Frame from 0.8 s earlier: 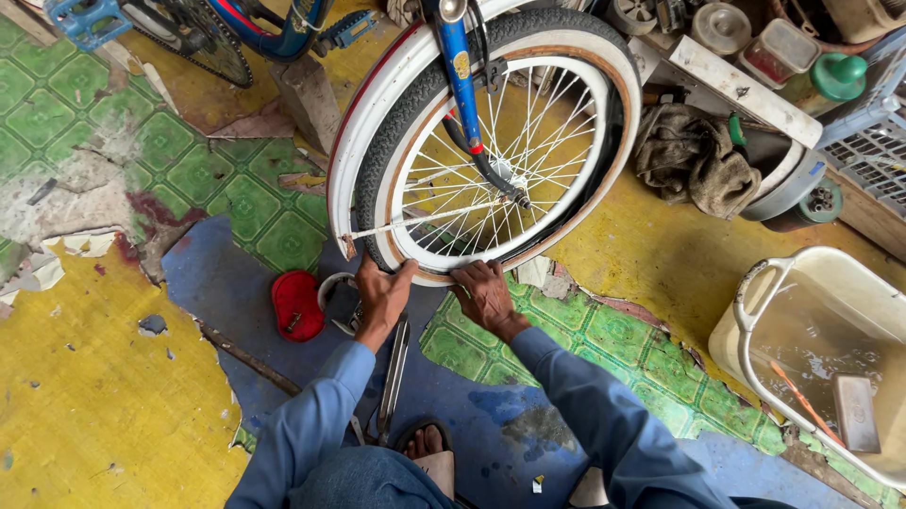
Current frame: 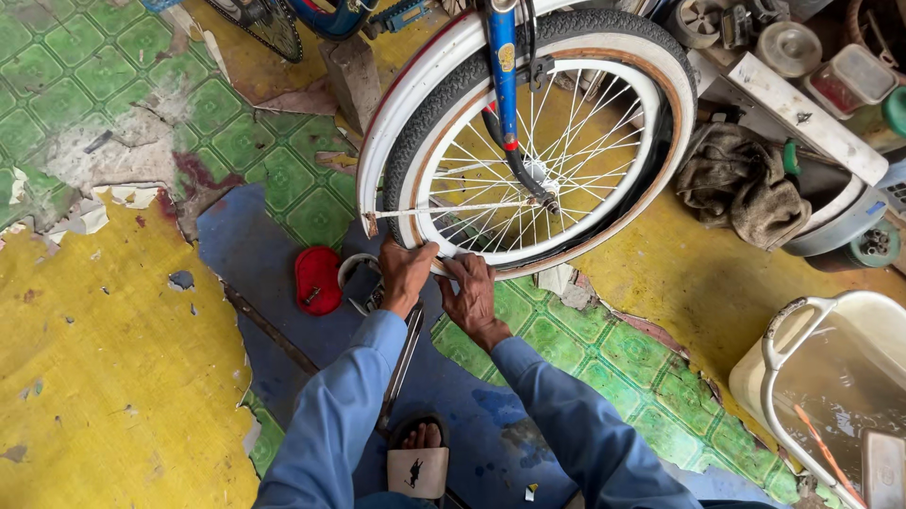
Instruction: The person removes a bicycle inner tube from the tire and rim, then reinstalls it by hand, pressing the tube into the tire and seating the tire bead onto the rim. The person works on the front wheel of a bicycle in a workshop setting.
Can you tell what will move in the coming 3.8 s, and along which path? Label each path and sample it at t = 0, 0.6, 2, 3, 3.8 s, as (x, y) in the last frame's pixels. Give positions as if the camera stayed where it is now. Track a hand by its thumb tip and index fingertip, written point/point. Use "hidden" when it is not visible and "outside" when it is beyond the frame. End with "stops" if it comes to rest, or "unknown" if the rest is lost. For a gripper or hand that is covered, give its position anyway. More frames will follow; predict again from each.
bicycle wheel with whitewall tire: (538, 150) (538, 147) (546, 146) (454, 138) (433, 150)
left hand: (433, 243)/(428, 234) (429, 245)/(428, 240) (443, 260)/(440, 250) (415, 259)/(428, 287) (426, 267)/(426, 276)
right hand: (438, 280)/(445, 262) (435, 264)/(441, 230) (753, 376)/(766, 380) (817, 381)/(814, 391) unknown

